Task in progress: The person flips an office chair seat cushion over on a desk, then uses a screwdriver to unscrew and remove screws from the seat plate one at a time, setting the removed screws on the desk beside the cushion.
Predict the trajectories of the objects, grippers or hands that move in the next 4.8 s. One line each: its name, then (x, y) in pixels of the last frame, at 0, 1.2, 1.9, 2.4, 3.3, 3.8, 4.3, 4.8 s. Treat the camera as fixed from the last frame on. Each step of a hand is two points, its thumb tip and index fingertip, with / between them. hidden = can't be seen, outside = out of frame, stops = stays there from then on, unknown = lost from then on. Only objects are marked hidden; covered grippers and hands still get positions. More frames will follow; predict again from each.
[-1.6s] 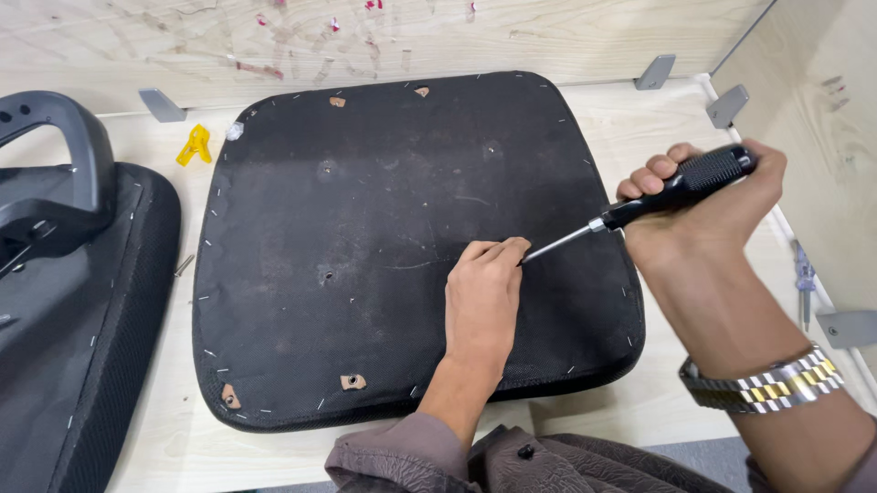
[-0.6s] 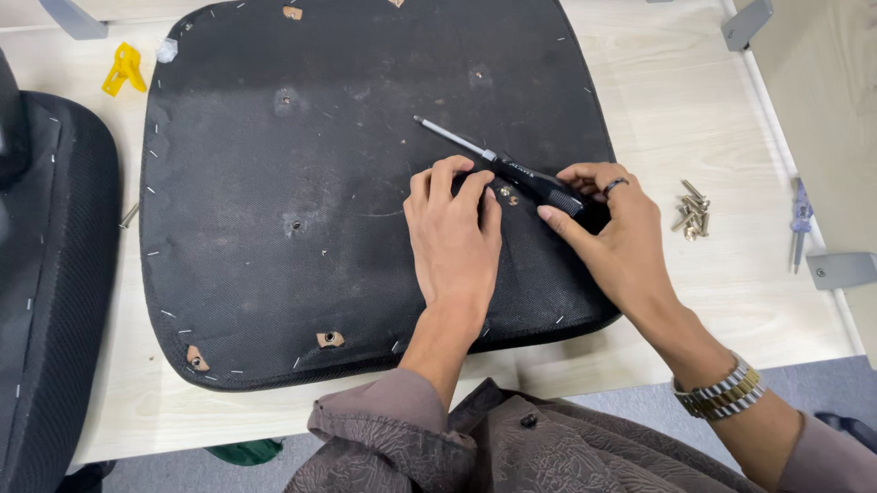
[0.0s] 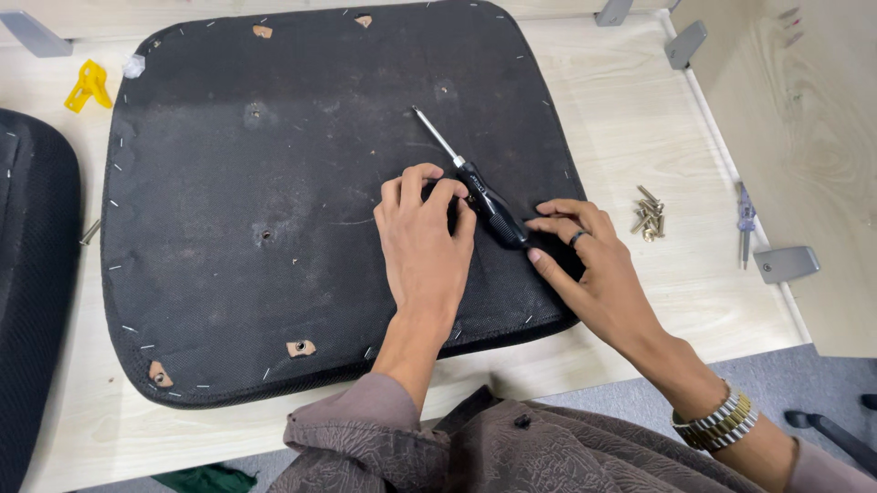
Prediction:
black chair seat cushion: (343, 194) (343, 194) (337, 205) (341, 195) (347, 205) (364, 221) (368, 255) (379, 285)
metal screw: hidden (646, 218) hidden hidden (574, 224) hidden hidden hidden
left hand: (465, 205)/(462, 195) (462, 206)/(461, 198) (499, 208)/(469, 166) (505, 224)/(470, 178) (487, 211)/(463, 188) (385, 382)/(356, 381) (467, 417)/(409, 389) (575, 314)/(539, 297)
right hand: (533, 258)/(531, 230) (655, 222)/(657, 213) (546, 138)/(541, 146) (574, 157)/(564, 164) (583, 212)/(570, 210) (575, 247)/(554, 251) (574, 229)/(567, 248) (598, 202)/(627, 216)

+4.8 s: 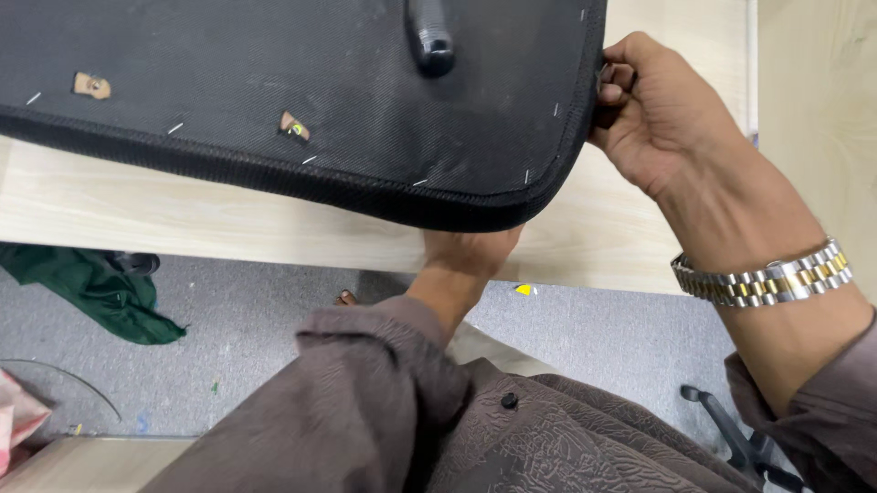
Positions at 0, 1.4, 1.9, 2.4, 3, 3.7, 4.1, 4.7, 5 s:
black chair seat cushion: (295, 48) outside outside outside outside outside outside outside outside
black-handled screwdriver: (426, 16) (242, 83) (156, 192) outside outside outside (144, 6) (220, 20) (241, 26)
metal screw: hidden hidden hidden hidden hidden hidden (548, 248) (512, 164) (491, 115)
left hand: (533, 197)/(503, 177) (219, 26)/(196, 41) (134, 116)/(196, 193) outside/(1, 122) outside/(95, 28) outside (260, 18)/outside (347, 133)/(335, 62) (363, 128)/(360, 64)
right hand: (605, 49)/(631, 69) outside outside outside/(500, 6) (529, 154)/(548, 205) (470, 198)/(459, 235) (542, 211)/(560, 282) (477, 118)/(475, 141) (480, 117)/(485, 123)

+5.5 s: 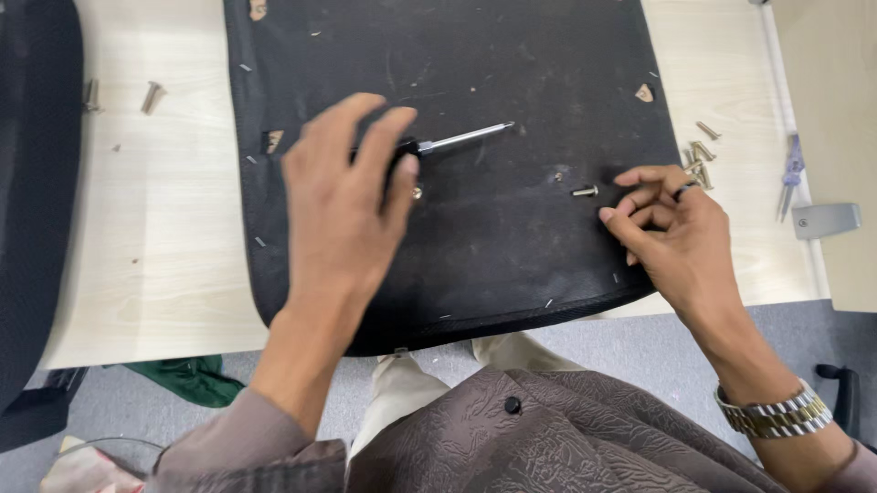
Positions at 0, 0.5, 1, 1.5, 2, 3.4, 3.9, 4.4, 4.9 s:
black-handled screwdriver: (408, 148) (408, 148) (408, 148) (408, 148) (408, 148) (467, 175) (478, 142) (553, 180) (597, 180)
metal screw: (152, 96) (143, 92) (221, 35) (491, 153) (587, 201) hidden (571, 189) (576, 185) hidden
metal screw: (585, 192) (572, 198) (684, 182) (702, 179) (712, 187) stops
left hand: (408, 162)/(402, 117) (149, 106)/(130, 91) (223, 56)/(216, 52) (490, 155)/(484, 151) (572, 211)/(578, 197) (489, 133)/(479, 147) (484, 112)/(476, 149) (493, 134)/(506, 134) (571, 161)/(559, 150)
right hand: (609, 216)/(619, 190) (576, 203)/(576, 203) (688, 190)/(694, 188) (706, 180)/(716, 179) (586, 214)/(571, 197) (561, 185)/(562, 175) (553, 192)/(563, 185) (616, 203)/(599, 175) (595, 219)/(591, 182)

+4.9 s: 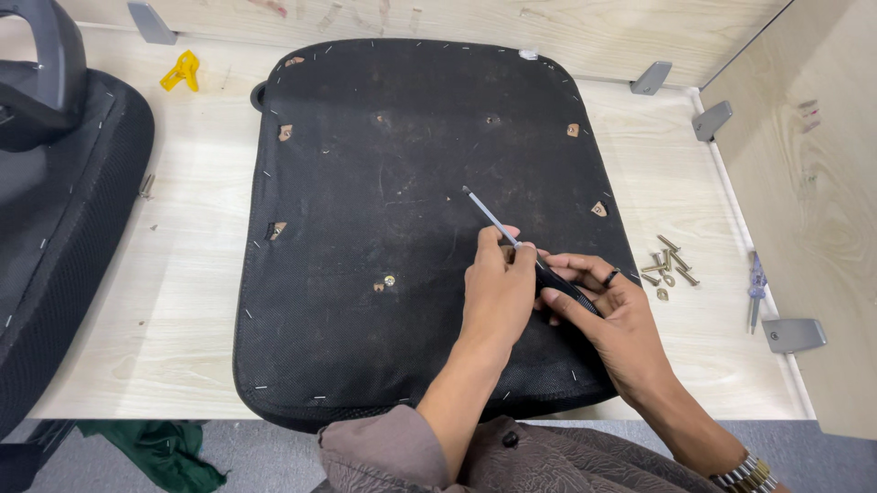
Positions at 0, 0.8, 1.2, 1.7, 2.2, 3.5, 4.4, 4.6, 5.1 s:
black-handled screwdriver: (536, 264) (579, 231) (564, 238) (559, 237) (563, 236) (562, 236) (567, 224) (564, 226) (603, 206)
left hand: (525, 248)/(518, 238) (539, 293)/(559, 281) (541, 245)/(554, 239) (538, 249)/(555, 252) (541, 248)/(552, 235) (536, 245)/(540, 236) (527, 250)/(532, 235) (531, 253)/(536, 238) (533, 253)/(532, 246)
right hand: (549, 298)/(546, 265) (580, 274)/(587, 233) (568, 281)/(574, 244) (563, 284)/(571, 246) (566, 284)/(574, 244) (568, 285)/(577, 245) (568, 264)/(583, 231) (565, 264)/(580, 231) (620, 227)/(651, 200)

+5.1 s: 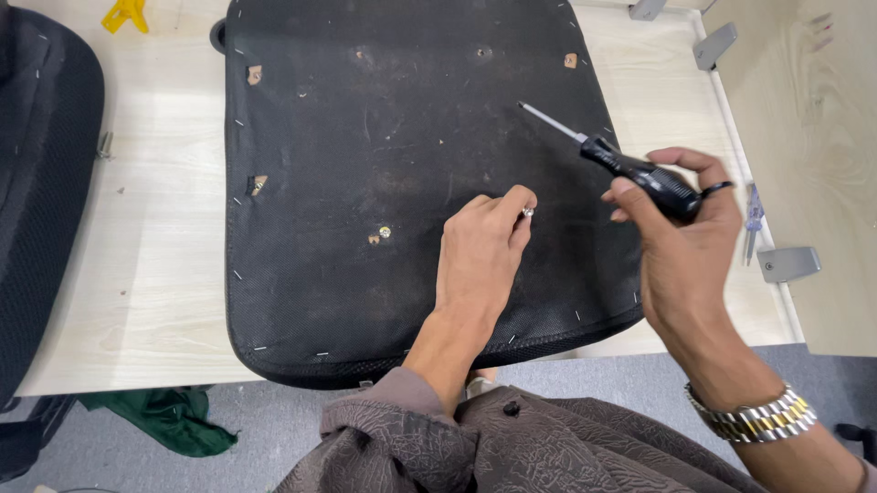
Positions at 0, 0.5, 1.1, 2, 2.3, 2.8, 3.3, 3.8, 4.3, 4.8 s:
black-handled screwdriver: (607, 157) (696, 105) (650, 150) (654, 151) (657, 151) (650, 148) (659, 138) (626, 146) (640, 143) (619, 139)
left hand: (527, 215)/(526, 207) (532, 227)/(538, 211) (532, 225)/(531, 220) (545, 233)/(540, 218) (541, 229)/(537, 217) stops
right hand: (620, 185)/(654, 155) (747, 134)/(859, 59) (656, 142)/(777, 67) (623, 160)/(637, 135) (624, 158)/(645, 131) (618, 161)/(637, 130) (628, 144)/(651, 117) (616, 158)/(589, 130) (592, 158)/(614, 145) (593, 159)/(576, 137)

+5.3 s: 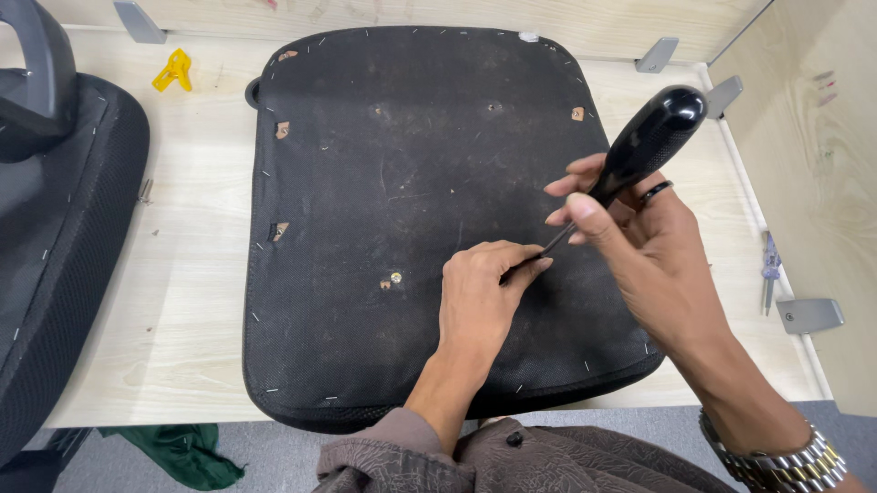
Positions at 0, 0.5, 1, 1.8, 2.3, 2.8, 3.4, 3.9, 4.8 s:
black-handled screwdriver: (608, 186) (634, 184) (622, 175) (616, 180) (613, 184) (610, 182) (625, 180) (632, 188) (610, 186)
right hand: (578, 200)/(575, 178) (581, 202)/(601, 190) (587, 206)/(590, 181) (581, 207)/(585, 180) (567, 199)/(600, 180) (571, 209)/(585, 188) (593, 201)/(591, 181) (576, 198)/(603, 204) (568, 198)/(614, 187)

